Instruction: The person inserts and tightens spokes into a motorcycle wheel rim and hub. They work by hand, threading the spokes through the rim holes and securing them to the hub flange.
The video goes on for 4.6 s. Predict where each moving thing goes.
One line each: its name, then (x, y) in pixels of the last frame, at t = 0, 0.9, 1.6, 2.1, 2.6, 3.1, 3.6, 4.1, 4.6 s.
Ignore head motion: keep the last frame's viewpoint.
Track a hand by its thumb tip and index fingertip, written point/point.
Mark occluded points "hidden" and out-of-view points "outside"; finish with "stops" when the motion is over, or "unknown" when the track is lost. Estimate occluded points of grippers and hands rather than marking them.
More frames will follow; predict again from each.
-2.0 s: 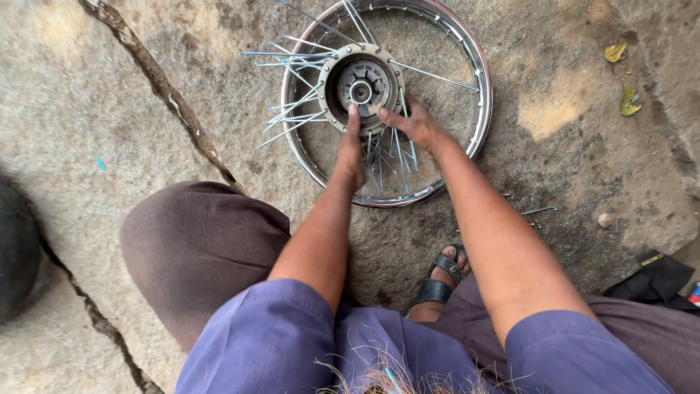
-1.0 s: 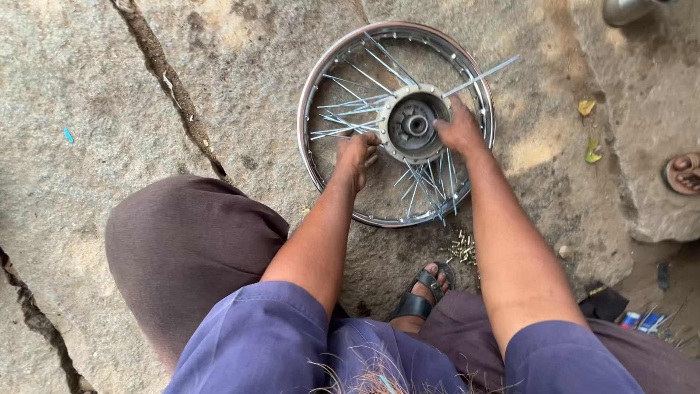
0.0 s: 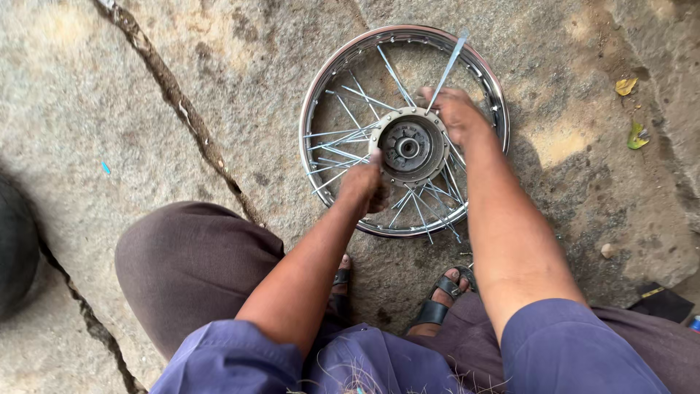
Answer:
metal wheel hub with spokes: (409, 146) (404, 130) (404, 119) (405, 125) (408, 117) (408, 106) (411, 113) (420, 103) (413, 104)
chrome wheel rim: (405, 130) (405, 130) (399, 97) (399, 106) (399, 106) (403, 96) (418, 109) (411, 126) (411, 126)
left hand: (378, 149)/(383, 184) (404, 49)/(399, 25) (382, 19)/(369, 11) (359, 87)/(369, 80) (381, 89)/(371, 74) (353, 115)/(358, 95) (384, 89)/(391, 73) (378, 145)/(378, 142) (398, 149)/(386, 152)
right hand: (423, 97)/(420, 98) (442, 87)/(439, 112) (428, 111)/(439, 101) (426, 113)/(436, 100) (428, 99)/(438, 77) (391, 202)/(402, 189) (431, 218)/(429, 204) (398, 207)/(403, 204) (433, 148)/(441, 141)

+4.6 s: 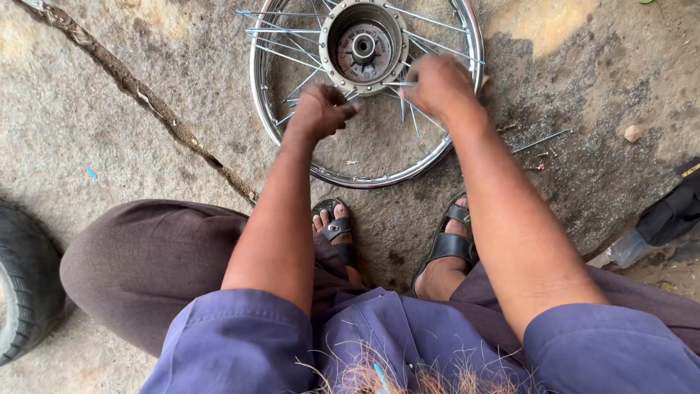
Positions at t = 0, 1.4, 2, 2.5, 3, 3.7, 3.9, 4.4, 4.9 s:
metal wheel hub with spokes: (363, 46) (380, 31) (370, 40) (371, 30) (371, 37) (367, 34) (370, 32) (364, 44) (363, 30)
left hand: (360, 108)/(350, 113) (356, 99)/(357, 86) (353, 106)/(349, 110) (360, 120)/(347, 111) (340, 115)/(331, 110) (361, 108)/(350, 107) (359, 113)/(349, 112) (360, 117)/(352, 113) (376, 101)/(388, 114)
right hand: (400, 94)/(410, 82) (395, 68)/(398, 70) (384, 103)/(387, 106) (382, 88)/(387, 91) (384, 92)/(392, 98) (385, 88)/(384, 92) (383, 89)/(383, 91) (379, 95)/(380, 100) (370, 87)/(376, 90)

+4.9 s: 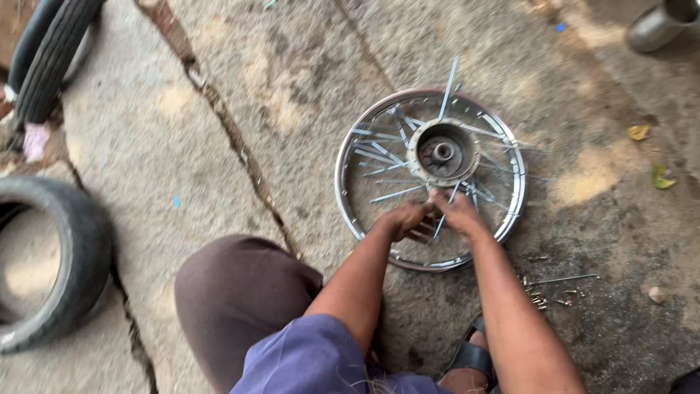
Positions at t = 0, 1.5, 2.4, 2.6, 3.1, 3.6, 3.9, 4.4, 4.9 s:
chrome wheel rim: (430, 180) (430, 180) (442, 174) (440, 174) (448, 163) (444, 156) (444, 149) (452, 170) (438, 157)
left hand: (438, 203)/(442, 217) (446, 230)/(437, 231) (455, 214)/(447, 216) (454, 213)/(448, 216) (462, 215)/(450, 212) (458, 216)/(447, 208) (457, 211)/(448, 212) (459, 219)/(457, 217) (475, 214)/(471, 215)
right hand: (437, 192)/(437, 196) (453, 200)/(446, 206) (477, 186)/(497, 178) (480, 187)/(498, 178) (512, 188)/(540, 168) (517, 187)/(542, 177) (497, 203)/(534, 193) (541, 220)/(571, 205) (539, 228)/(547, 222)

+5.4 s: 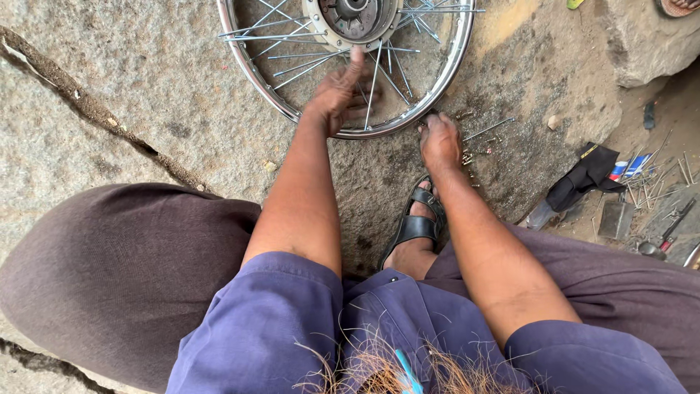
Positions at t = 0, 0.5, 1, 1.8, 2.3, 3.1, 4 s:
left hand: (362, 55)/(368, 72) (376, 87)/(376, 94) (379, 83)/(376, 93) (373, 99)/(364, 99) (371, 91)/(366, 94) (377, 92)/(365, 98) (376, 92)/(366, 95)
right hand: (426, 127)/(429, 127) (409, 128)/(410, 125) (428, 109)/(429, 109) (418, 109)/(414, 107) (401, 127)/(403, 123) (389, 123)/(390, 119) (390, 120)/(392, 118)

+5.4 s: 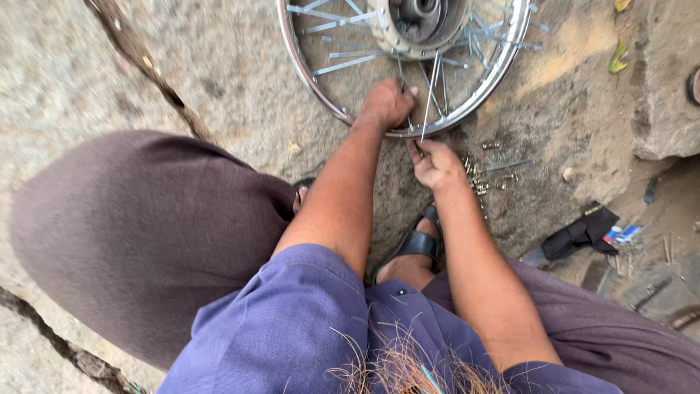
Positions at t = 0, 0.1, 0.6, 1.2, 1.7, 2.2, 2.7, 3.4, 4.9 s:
metal wheel hub with spokes: (420, 13) (421, 5) (434, 5) (435, 15) (435, 19) (438, 8) outside outside (421, 16)
chrome wheel rim: (402, 24) (407, 13) (443, 18) (453, 29) (449, 32) (455, 16) (424, 7) stops
left hand: (413, 91)/(399, 92) (410, 93)/(394, 91) (426, 98)/(408, 101) (421, 112)/(407, 114) (417, 125)/(410, 113) (414, 120)/(408, 103) (383, 110)/(377, 93) (404, 101)/(379, 106) (420, 100)/(398, 108)
right hand: (421, 139)/(423, 131) (423, 140)/(424, 132) (422, 131)/(421, 140) (419, 139)/(418, 144) (421, 137)/(416, 139) (422, 130)/(413, 131) (433, 134)/(432, 140) (457, 140)/(461, 146) (408, 142)/(405, 141)

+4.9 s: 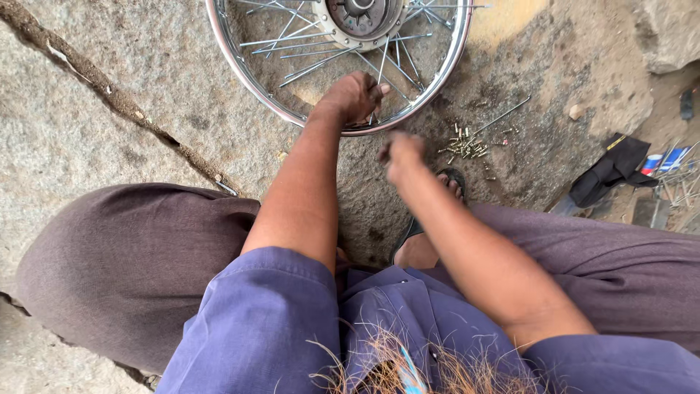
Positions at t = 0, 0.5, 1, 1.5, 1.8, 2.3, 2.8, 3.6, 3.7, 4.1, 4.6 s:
left hand: (389, 87)/(374, 101) (391, 107)/(380, 104) stops
right hand: (396, 129)/(392, 130) (419, 121)/(406, 120) (418, 124)/(405, 119) (379, 143)/(379, 140) (379, 139)/(381, 136) (379, 136)/(382, 134) (377, 137)/(380, 135) (374, 134)/(369, 137) (373, 135)/(368, 139) (374, 138)/(369, 140) (375, 141)/(372, 143)

